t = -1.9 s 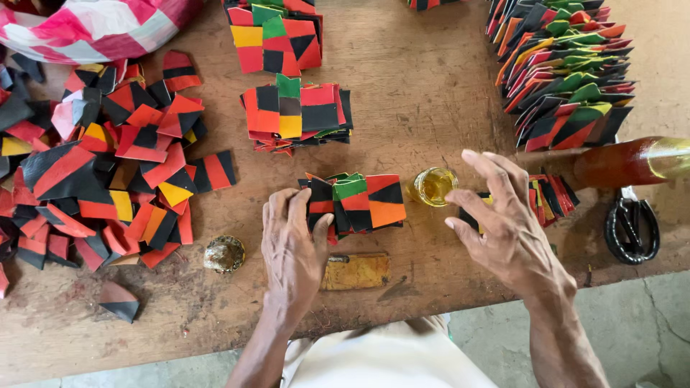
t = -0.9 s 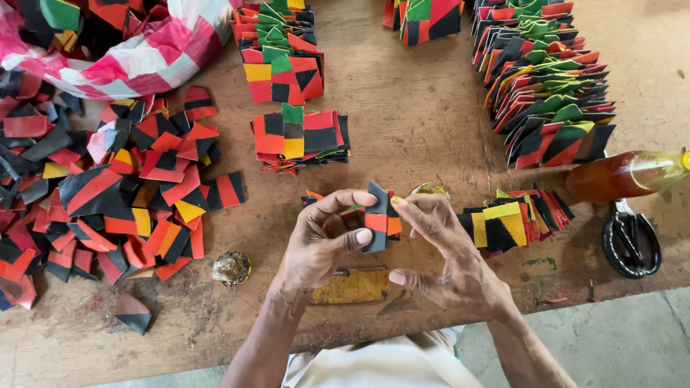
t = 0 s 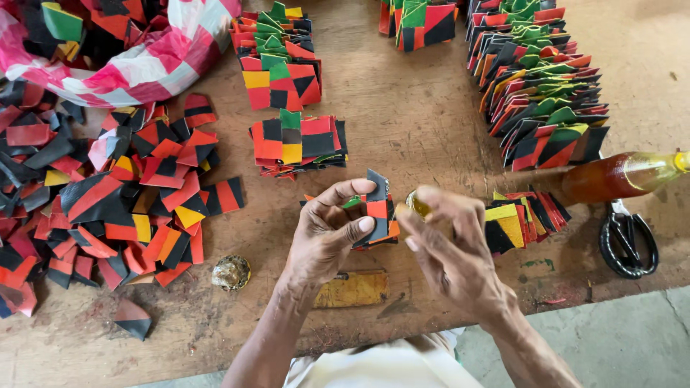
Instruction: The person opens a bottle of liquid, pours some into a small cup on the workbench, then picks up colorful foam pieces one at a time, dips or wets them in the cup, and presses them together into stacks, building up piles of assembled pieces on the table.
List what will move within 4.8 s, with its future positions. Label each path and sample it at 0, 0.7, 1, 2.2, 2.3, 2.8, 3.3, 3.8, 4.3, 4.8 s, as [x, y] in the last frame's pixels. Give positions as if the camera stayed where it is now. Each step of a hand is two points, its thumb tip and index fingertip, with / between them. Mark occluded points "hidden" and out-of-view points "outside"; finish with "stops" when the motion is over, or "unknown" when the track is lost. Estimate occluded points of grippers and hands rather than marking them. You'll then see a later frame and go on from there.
small black foam piece with red stripe: [377, 207] [401, 165] [457, 167] [479, 143] stops
orange, red and black foam patch with green tab: [391, 228] [391, 228] [391, 228] [391, 228] [391, 228] [386, 218] [379, 205] [380, 206] [400, 215] [395, 202]
left hand: [371, 223]/[370, 185] [393, 179]/[387, 139] [442, 162]/[458, 157] [376, 238]/[382, 194] [374, 232]/[382, 194] [381, 234]/[385, 213] [370, 223]/[362, 173] [381, 225]/[377, 194] [393, 231]/[395, 198] [393, 215]/[389, 183]
right hand: [411, 238]/[399, 212] [431, 263]/[421, 251] [484, 233]/[487, 215] [417, 226]/[431, 179] [423, 226]/[436, 177] [439, 256]/[428, 206] [472, 244]/[449, 211] [483, 242]/[479, 213] [423, 268]/[432, 198] [428, 246]/[434, 202]

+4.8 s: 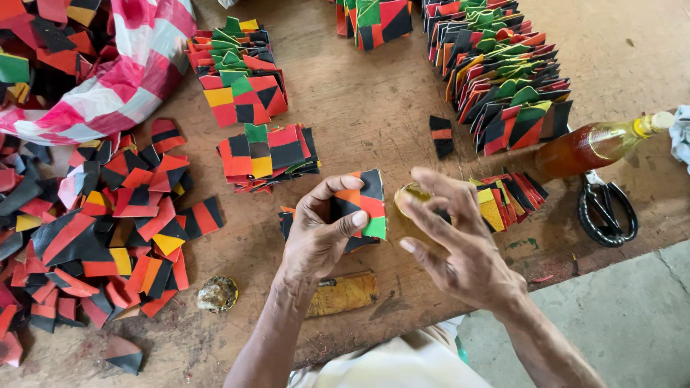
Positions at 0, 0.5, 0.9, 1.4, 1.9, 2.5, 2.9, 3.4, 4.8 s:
orange, red and black foam patch with green tab: [361, 205] [373, 215] [414, 150] [431, 141] stops
narrow orange and black foam strip: hidden hidden hidden hidden hidden hidden [300, 234] [302, 230] [355, 222]
left hand: [364, 218]/[357, 185] [373, 231]/[360, 182] [390, 174]/[402, 157] [409, 157]/[427, 146] [402, 168]/[426, 154] [318, 205]/[326, 186] [301, 249]/[288, 206] [311, 250]/[290, 207] [352, 234]/[349, 204]
right hand: [402, 244]/[399, 200] [423, 202]/[421, 154] [519, 183]/[553, 152] [544, 190]/[582, 156] [412, 246]/[445, 156] [400, 232]/[439, 155] [439, 254]/[428, 204] [422, 245]/[423, 213] [380, 276]/[370, 219]

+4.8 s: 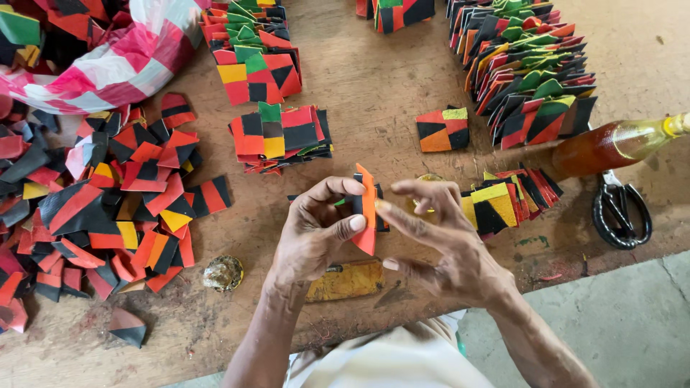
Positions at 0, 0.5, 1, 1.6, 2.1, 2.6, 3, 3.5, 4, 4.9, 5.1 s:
narrow orange and black foam strip: [365, 210] [365, 195] [381, 206] [421, 149] [468, 132] [460, 122] stops
black and red foam patch with green tab: [361, 217] [361, 217] [361, 217] [361, 217] [361, 217] [361, 217] [361, 217] [370, 211] [355, 181] [382, 181] [374, 173]
left hand: [361, 222]/[359, 192] [361, 205]/[357, 178] [375, 218]/[374, 188] [398, 172]/[403, 157] [441, 152]/[451, 142] [415, 140]/[444, 133] [360, 227]/[363, 186] [362, 225]/[370, 193] [343, 191]/[320, 159] [373, 194]/[369, 167] [368, 185]/[362, 160]
right hand: [386, 266]/[381, 207] [396, 243]/[381, 226] [395, 224]/[391, 186] [541, 178]/[584, 144] [529, 199]/[569, 166] [500, 211]/[526, 169] [445, 243]/[442, 194] [434, 231]/[433, 202] [476, 209]/[490, 167] [410, 225]/[417, 179] [410, 227]/[411, 191]

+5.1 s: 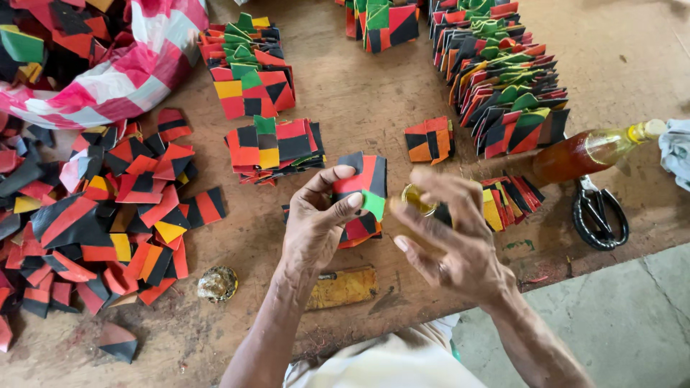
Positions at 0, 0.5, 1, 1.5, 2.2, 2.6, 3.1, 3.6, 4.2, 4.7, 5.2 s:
black and red foam patch with green tab: [362, 184] [371, 188] [387, 156] [429, 144] [429, 144] [423, 140] stops
red, brown and black triangular foam piece: hidden hidden hidden hidden hidden hidden [299, 231] [293, 214] [298, 209] [371, 205] [383, 206]
left hand: [356, 197]/[351, 173] [365, 203]/[361, 176] [357, 180]/[361, 163] [397, 156]/[411, 145] [404, 152]/[407, 148] [376, 160]/[395, 148] [307, 245]/[300, 201] [296, 226]/[280, 206] [301, 215]/[292, 195] [364, 208]/[363, 178] [377, 211]/[378, 179]
right hand: [397, 236]/[397, 201] [397, 214]/[400, 165] [476, 227]/[490, 199] [515, 212]/[540, 184] [490, 215]/[511, 179] [463, 237]/[471, 190] [428, 245]/[421, 202] [439, 236]/[431, 201] [436, 236]/[428, 200] [455, 228]/[487, 175] [405, 254]/[403, 210]

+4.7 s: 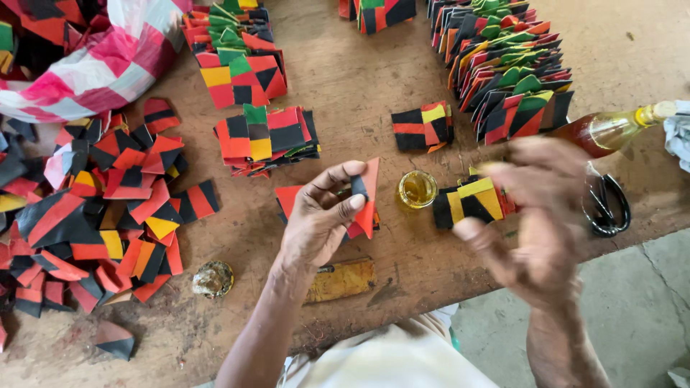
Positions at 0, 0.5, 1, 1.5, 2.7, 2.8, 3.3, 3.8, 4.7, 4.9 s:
red, brown and black triangular foam piece: [365, 196] [378, 198] [375, 182] [400, 205] [437, 121] stops
black, maroon and red foam patch with green tab: [346, 215] [346, 215] [346, 215] [346, 215] [346, 215] [346, 215] [346, 215] [354, 210] [372, 187] [372, 185]
left hand: [358, 199]/[357, 168] [372, 203]/[373, 169] [368, 189]/[364, 157] [390, 213]/[386, 186] [397, 143]/[417, 134] [382, 160]/[385, 153] [350, 222]/[359, 196] [354, 222]/[353, 203] [369, 195]/[367, 170] [369, 194]/[367, 168]
right hand: [452, 220]/[486, 165] [402, 246]/[398, 203] [401, 240]/[388, 221] [452, 162]/[481, 109] [463, 232]/[466, 182] [449, 237]/[446, 189] [417, 228]/[416, 196] [439, 231]/[433, 198] [404, 235]/[413, 165] [403, 233]/[406, 184]

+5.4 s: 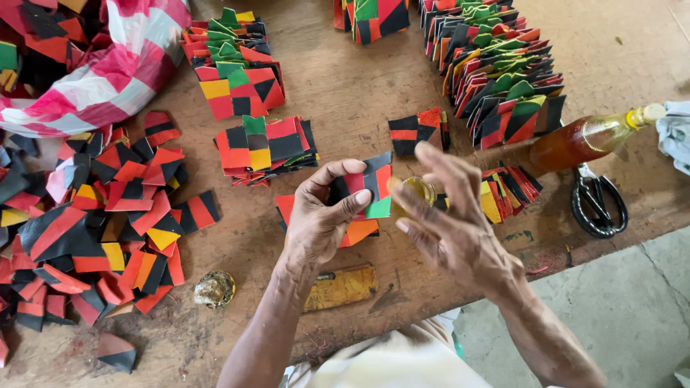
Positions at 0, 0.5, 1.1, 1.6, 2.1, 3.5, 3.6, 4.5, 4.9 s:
black, maroon and red foam patch with green tab: [364, 189] [371, 194] [397, 157] [422, 138] [415, 134] stops
small red foam piece with black patch: [284, 209] [284, 209] [284, 209] [284, 209] [284, 209] [301, 203] [307, 197] [361, 204] [358, 201]
left hand: [363, 194]/[358, 168] [369, 202]/[363, 175] [370, 178]/[378, 164] [392, 156]/[405, 146] [376, 162]/[404, 147] [304, 211]/[294, 196] [317, 214]/[305, 193] [361, 213]/[357, 178] [358, 204]/[350, 171]
right hand: [400, 224]/[394, 192] [402, 217]/[399, 178] [457, 240]/[460, 221] [492, 232]/[508, 206] [453, 238]/[454, 197] [449, 215]/[453, 186] [459, 201]/[476, 170] [392, 234]/[380, 208] [393, 242]/[375, 223]

